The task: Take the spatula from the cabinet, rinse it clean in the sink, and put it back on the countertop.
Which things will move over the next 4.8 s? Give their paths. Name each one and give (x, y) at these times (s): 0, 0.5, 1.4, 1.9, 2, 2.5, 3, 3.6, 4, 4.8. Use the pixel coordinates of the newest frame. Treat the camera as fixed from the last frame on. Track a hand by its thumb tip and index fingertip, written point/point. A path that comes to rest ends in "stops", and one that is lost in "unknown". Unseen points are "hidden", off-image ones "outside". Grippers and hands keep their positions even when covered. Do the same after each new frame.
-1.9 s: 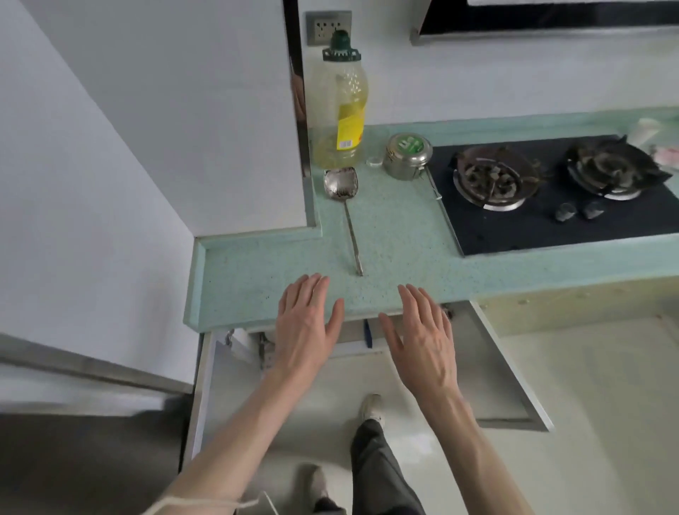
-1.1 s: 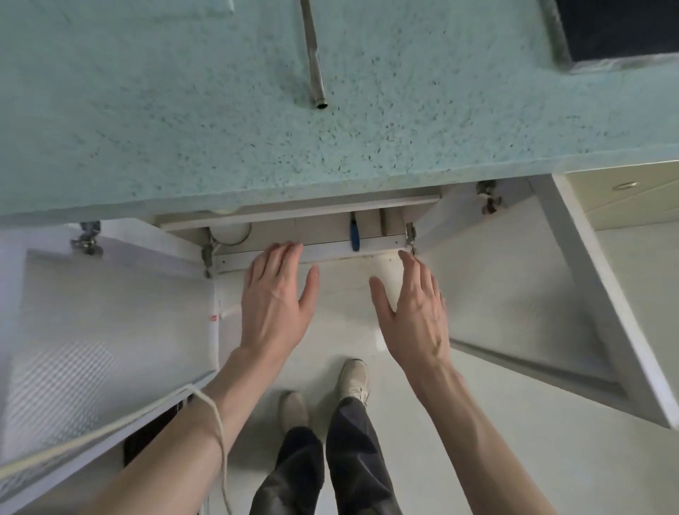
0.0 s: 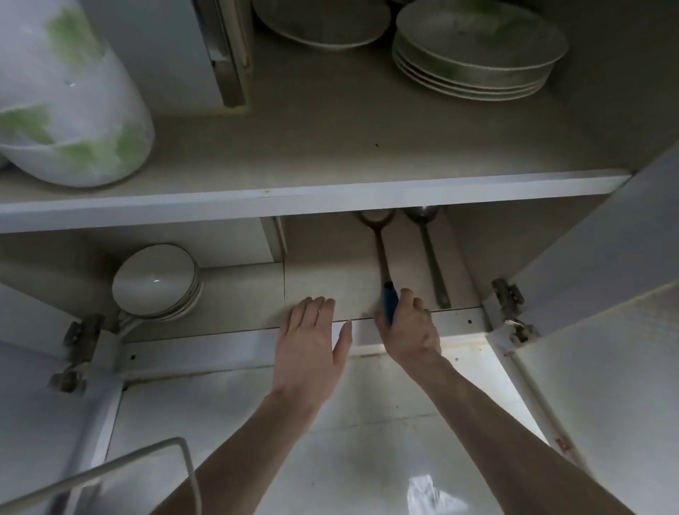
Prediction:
metal spatula with blue handle: (383, 263) (383, 279) hidden hidden hidden hidden hidden hidden hidden hidden
left hand: (343, 323)/(327, 306) (344, 339)/(334, 322) unknown
right hand: (377, 312)/(400, 299) (384, 318)/(392, 320) unknown

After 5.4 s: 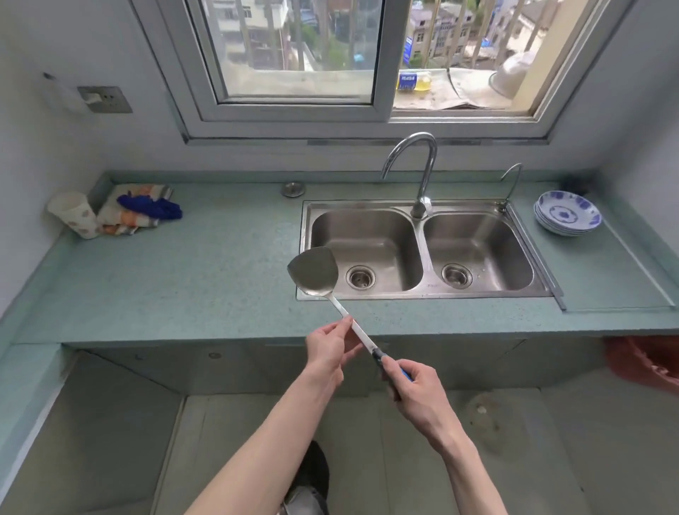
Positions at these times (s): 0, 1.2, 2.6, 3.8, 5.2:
metal spatula with blue handle: (348, 317) (391, 228) (403, 229) (415, 204) (407, 211)
chrome faucet lever: (419, 210) (419, 210) (430, 199) stops
left hand: (352, 320)/(355, 326) (403, 242)/(405, 242) (409, 232)/(411, 233) (381, 196)/(383, 200) (374, 191)/(387, 208)
right hand: (384, 358)/(386, 386) (417, 246)/(418, 264) (429, 205)/(426, 223) (445, 201)/(451, 222) (437, 208)/(442, 230)

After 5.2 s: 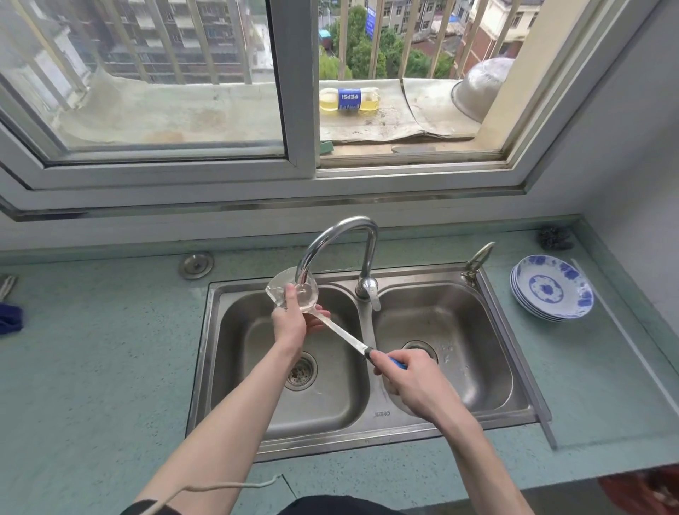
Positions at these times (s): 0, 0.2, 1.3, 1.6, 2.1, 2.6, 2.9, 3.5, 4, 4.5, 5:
metal spatula with blue handle: (337, 329) (338, 330) (343, 343) (347, 342) (349, 338) (351, 344) (348, 340) (352, 345) (352, 346) (345, 340) (342, 349)
left hand: (295, 288)/(316, 307) (325, 305)/(327, 308) (281, 289)/(291, 294) (302, 296)/(300, 299) (301, 289)/(297, 293) (302, 302)/(300, 296) (288, 279)/(292, 302) (314, 292)/(300, 304) (303, 281)/(301, 305) (295, 281)/(290, 305) (315, 326)/(302, 302)
right hand: (374, 349)/(384, 377) (375, 353)/(386, 379) (377, 360)/(387, 387) (386, 360)/(395, 388) (386, 356)/(403, 382) (388, 363)/(413, 387) (385, 360)/(408, 384) (392, 369)/(414, 393) (391, 366)/(412, 390) (385, 356)/(407, 379) (377, 357)/(397, 385)

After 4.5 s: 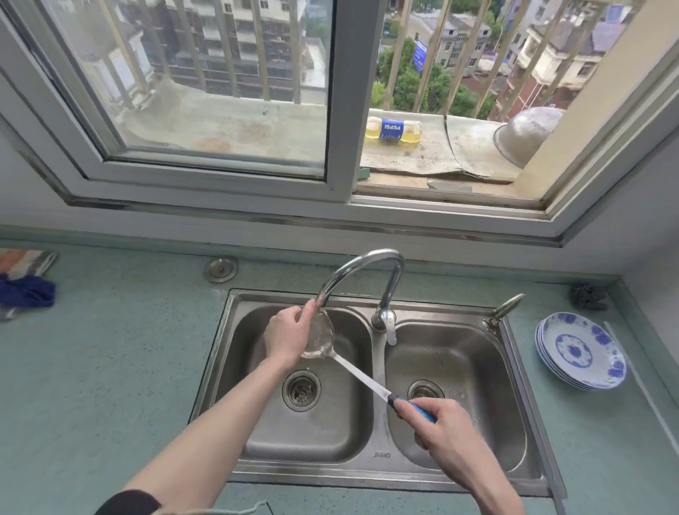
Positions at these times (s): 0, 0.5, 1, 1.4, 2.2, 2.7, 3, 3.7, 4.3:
metal spatula with blue handle: (356, 373) (353, 382) (348, 368) (351, 367) (348, 367) (348, 366) (344, 366) (347, 361) (342, 349)
left hand: (315, 302)/(306, 326) (327, 351)/(318, 324) (310, 345)/(306, 301) (319, 364)/(327, 314) (322, 356)/(328, 311) (319, 368)/(333, 319) (328, 360)/(329, 312) (304, 364)/(324, 318) (305, 348)/(307, 303)
right hand: (397, 398)/(416, 427) (388, 398)/(405, 431) (379, 386)/(392, 409) (383, 392)/(396, 422) (384, 397)/(389, 424) (381, 396)/(389, 426) (378, 393)/(385, 422) (375, 387)/(393, 423) (372, 380)/(386, 414)

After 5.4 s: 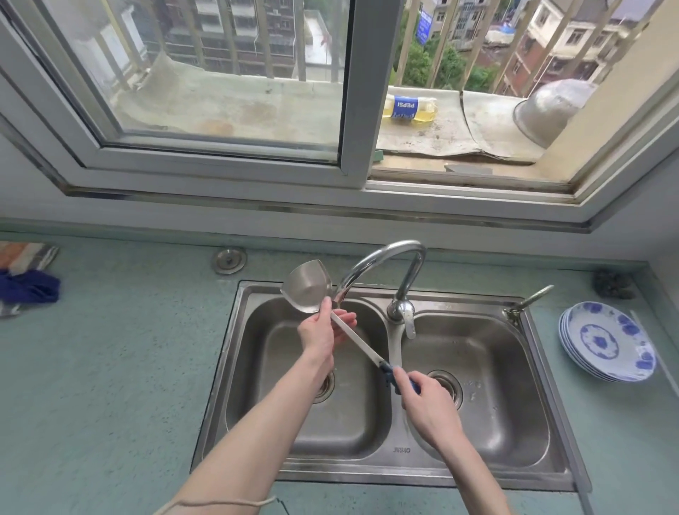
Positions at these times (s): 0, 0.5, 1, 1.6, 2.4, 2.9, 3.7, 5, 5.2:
metal spatula with blue handle: (350, 332) (345, 312) (341, 315) (344, 314) (335, 306) (342, 314) (346, 323) (348, 316) (347, 312)
left hand: (330, 301)/(345, 314) (340, 300)/(346, 302) (351, 315)/(357, 316) (346, 307)/(350, 310) (358, 318)/(365, 322) (317, 288)/(322, 291) (326, 298)/(328, 302) (323, 292)/(332, 296) (330, 294)/(337, 296)
right hand: (397, 365)/(401, 396) (396, 327)/(400, 363) (395, 328)/(398, 361) (398, 331)/(403, 368) (382, 324)/(387, 359) (394, 339)/(408, 377) (407, 345)/(420, 383) (412, 329)/(417, 363) (405, 327)/(410, 362)

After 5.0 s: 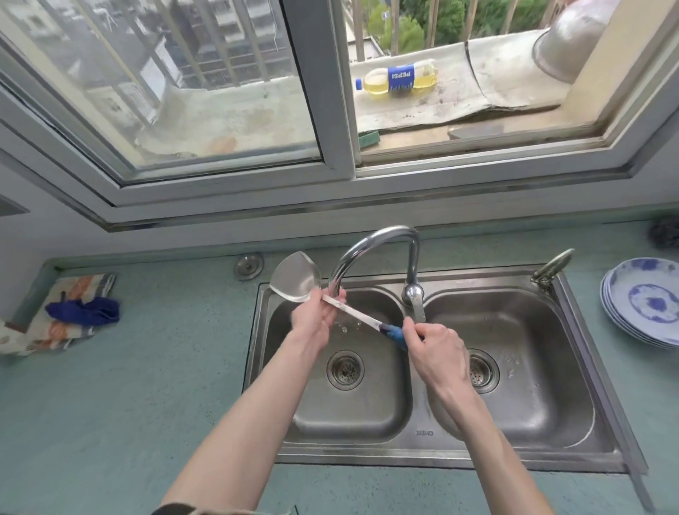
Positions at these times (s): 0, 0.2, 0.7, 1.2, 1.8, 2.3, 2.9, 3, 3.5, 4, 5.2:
metal spatula with blue handle: (346, 309) (343, 305) (334, 293) (319, 292) (324, 285) (311, 284) (344, 313) (349, 317) (340, 319) (335, 295) (335, 302)
left hand: (323, 289)/(333, 291) (330, 290)/(337, 290) (335, 287)/(339, 287) (342, 307)/(346, 305) (345, 301)/(350, 300) (334, 290)/(340, 295) (325, 290)/(329, 292) (337, 298)/(336, 299) (345, 314)/(339, 310) (351, 305)/(349, 298) (331, 291)/(344, 297)
right hand: (408, 316)/(417, 349) (400, 315)/(407, 349) (385, 314)/(387, 351) (368, 311)/(369, 344) (366, 302)/(365, 328) (355, 303)/(354, 336) (392, 344)/(399, 383) (397, 346)/(406, 385) (369, 358)/(373, 358) (358, 337)/(364, 333) (355, 344)/(362, 333)

